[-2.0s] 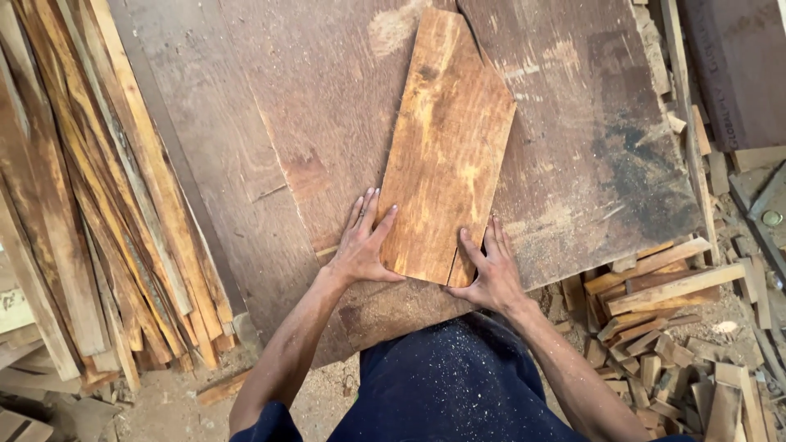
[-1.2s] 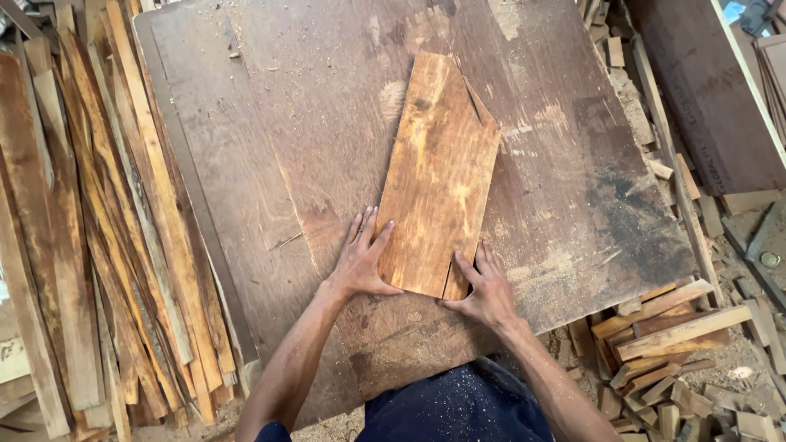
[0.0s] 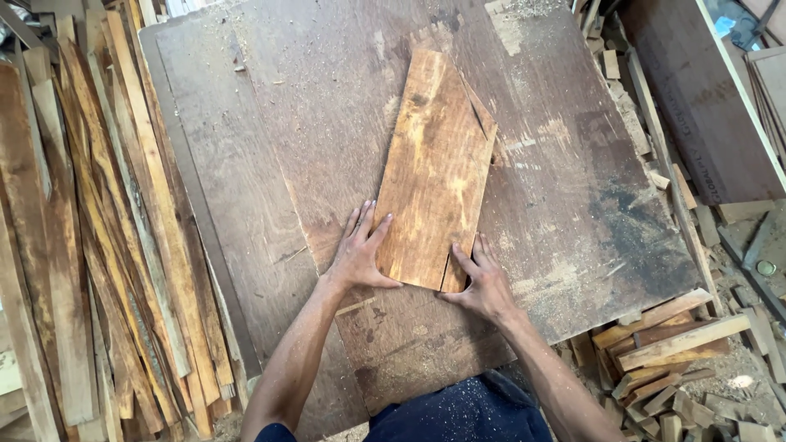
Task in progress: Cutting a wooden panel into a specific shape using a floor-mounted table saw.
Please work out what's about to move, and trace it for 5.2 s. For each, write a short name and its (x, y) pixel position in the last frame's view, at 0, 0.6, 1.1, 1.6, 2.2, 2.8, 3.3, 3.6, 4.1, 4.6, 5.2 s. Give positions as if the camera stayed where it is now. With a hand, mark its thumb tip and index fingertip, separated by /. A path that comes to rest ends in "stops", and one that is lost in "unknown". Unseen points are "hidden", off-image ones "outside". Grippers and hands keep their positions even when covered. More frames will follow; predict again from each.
shaped wooden panel: (435, 174) (438, 186) (463, 240) (464, 220) (474, 238) (471, 221) (476, 219) (473, 211) (476, 216) (468, 195) (466, 185)
left hand: (401, 287)/(388, 212) (411, 300)/(394, 225) (428, 358)/(415, 286) (440, 345)/(424, 273) (450, 364)/(438, 295) (461, 348)/(440, 278) (476, 346)/(451, 277) (477, 332)/(448, 264) (477, 342)/(443, 272) (469, 319)/(435, 247) (466, 309)/(432, 240)
right hand: (440, 300)/(453, 245) (453, 305)/(463, 252) (467, 371)/(480, 318) (482, 353)/(489, 297) (498, 376)/(499, 317) (508, 352)/(506, 297) (521, 347)/(516, 292) (521, 329)/(514, 277) (520, 339)/(515, 286) (513, 316)/(508, 263) (511, 308)/(506, 255)

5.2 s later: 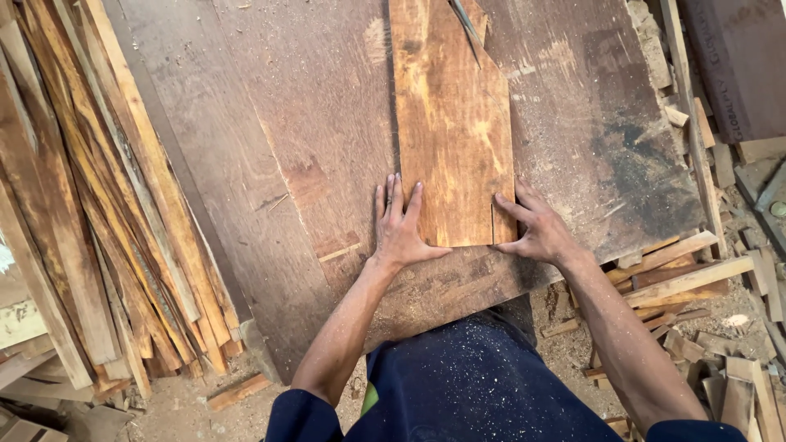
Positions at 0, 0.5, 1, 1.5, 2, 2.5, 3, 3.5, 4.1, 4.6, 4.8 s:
shaped wooden panel: (452, 120) (467, 165) (457, 132) (449, 103) (475, 223) (492, 201) (554, 150) (568, 120) (577, 74) (566, 67) (567, 66)
left hand: (451, 254)/(415, 182) (460, 293)/(425, 224) (452, 259)/(416, 189) (446, 242)/(409, 170) (501, 361)/(491, 300) (419, 249)/(418, 157) (497, 230)/(465, 159) (546, 250)/(494, 190) (598, 198)/(533, 165) (560, 198)/(506, 154) (555, 197)/(500, 150)
right hand: (497, 251)/(494, 197) (506, 295)/(505, 239) (497, 260)/(496, 203) (489, 239)/(486, 185) (567, 255)/(573, 222) (532, 276)/(555, 209) (607, 200)/(627, 125) (579, 154)/(611, 105) (576, 126)/(605, 53) (563, 125)/(605, 59) (560, 124)/(603, 58)

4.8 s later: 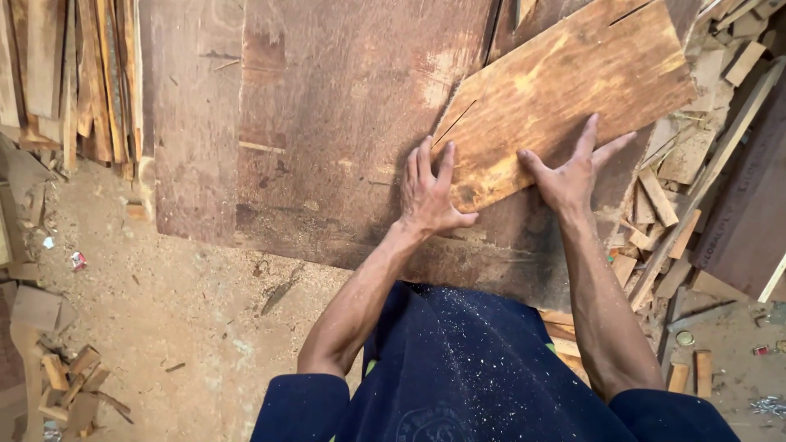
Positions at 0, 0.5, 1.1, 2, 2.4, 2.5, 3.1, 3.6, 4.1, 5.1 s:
shaped wooden panel: (561, 101) (560, 99) (561, 79) (564, 60) (522, 169) (497, 211) (464, 252) (445, 248) (362, 223) (399, 161)
small wood wedge: hidden hidden hidden hidden hidden hidden (401, 207) (247, 173) hidden hidden
left hand: (473, 217)/(449, 143) (468, 212)/(447, 138) (470, 198)/(448, 119) (470, 181)/(449, 99) (426, 264)/(414, 196) (411, 275)/(393, 207) (406, 233)/(392, 197) (253, 176)/(259, 173) (323, 244)/(273, 205) (338, 272)/(341, 192)
right hand: (520, 154)/(603, 115) (520, 154)/(599, 120) (521, 138)/(601, 104) (524, 120)/(606, 90) (505, 222)/(581, 188) (525, 238)/(607, 208) (510, 282)/(579, 254) (499, 286)/(560, 270) (414, 316)/(448, 289) (389, 287)/(424, 231)

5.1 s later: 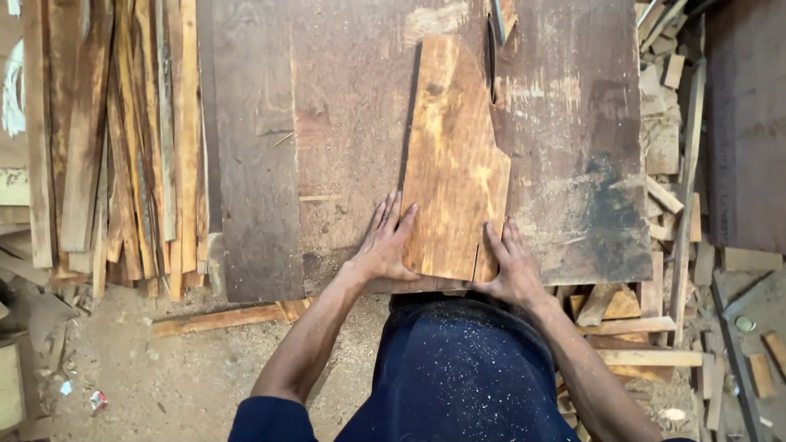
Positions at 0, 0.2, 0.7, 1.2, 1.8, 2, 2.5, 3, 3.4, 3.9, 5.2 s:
shaped wooden panel: (456, 166) (461, 150) (467, 129) (465, 108) (468, 117) (469, 190) (450, 235) (430, 236) (422, 241) (345, 263) (508, 260)
small pale wood splinter: hidden hidden hidden hidden hidden hidden (478, 177) (463, 194) (455, 242) (468, 398) hidden
left hand: (421, 282)/(411, 204) (420, 264)/(414, 190) (430, 245)/(422, 169) (437, 229)/(424, 153) (444, 238)/(424, 162) (461, 270)/(414, 210) (424, 255)/(415, 261) (412, 273)/(398, 281) (408, 287)/(398, 284) (386, 313)/(388, 291) (503, 261)/(466, 224)
right hand: (471, 287)/(491, 222) (470, 276)/(494, 211) (479, 255)/(499, 188) (484, 237)/(503, 168) (486, 246)/(505, 178) (497, 278)/(521, 226) (477, 190)/(476, 191) (456, 217)/(467, 208) (453, 246)/(469, 237) (461, 416)/(477, 400) (644, 286)/(631, 279)

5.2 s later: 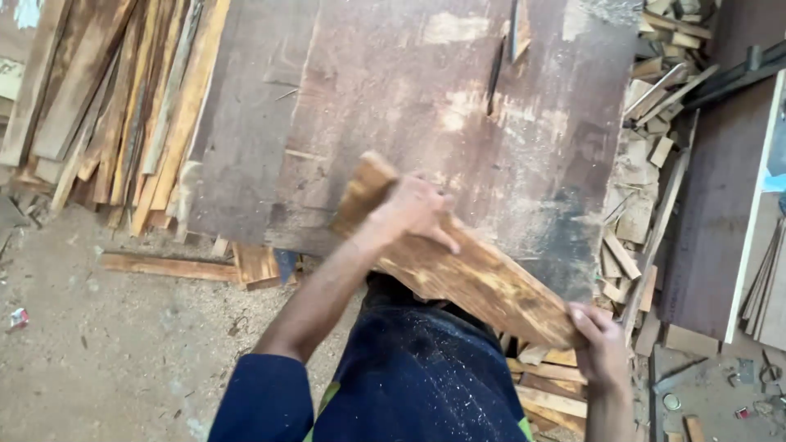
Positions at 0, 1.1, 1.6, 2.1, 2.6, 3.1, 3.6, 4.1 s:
shaped wooden panel: (461, 260) (483, 251) (487, 246) (503, 237) (526, 201) (531, 192) (529, 206) (556, 139)
triangular wood offcut: (522, 29) (522, 29) (522, 29) (522, 29) (522, 29) (522, 29) outside hidden
left hand: (454, 254)/(431, 214) (441, 274)/(443, 240) (434, 261)/(437, 232) (442, 295)/(432, 234) (488, 313)/(468, 254) (498, 305)/(478, 245) (469, 270)/(474, 252) (556, 264)/(516, 210)
right hand: (576, 317)/(566, 309) (513, 357)/(520, 361) (484, 349)/(500, 365) (481, 295)/(506, 287) (528, 236)/(556, 207) (560, 80)/(572, 56) (559, 11)/outside (552, 190)/(593, 161)

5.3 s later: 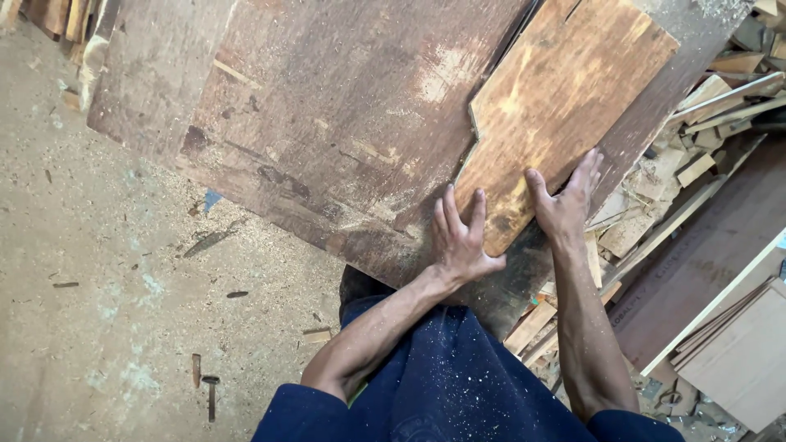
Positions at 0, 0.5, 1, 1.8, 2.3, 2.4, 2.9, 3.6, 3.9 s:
shaped wooden panel: (555, 110) (562, 104) (563, 110) (557, 110) (564, 95) (568, 91) (560, 99) stops
left hand: (501, 256)/(479, 189) (496, 252)/(478, 184) (488, 247)/(474, 176) (475, 248)/(464, 178) (483, 231)/(473, 158) (483, 227)/(474, 154) (476, 236)/(465, 165) (455, 216)/(457, 146) (454, 211)/(441, 148)
right hand: (527, 171)/(596, 151) (528, 171)/(598, 150) (526, 169)/(592, 150) (516, 178)/(583, 160) (525, 158)/(597, 144) (527, 154)/(599, 140) (516, 172)/(584, 156) (508, 164)/(576, 155) (508, 166)/(575, 156)

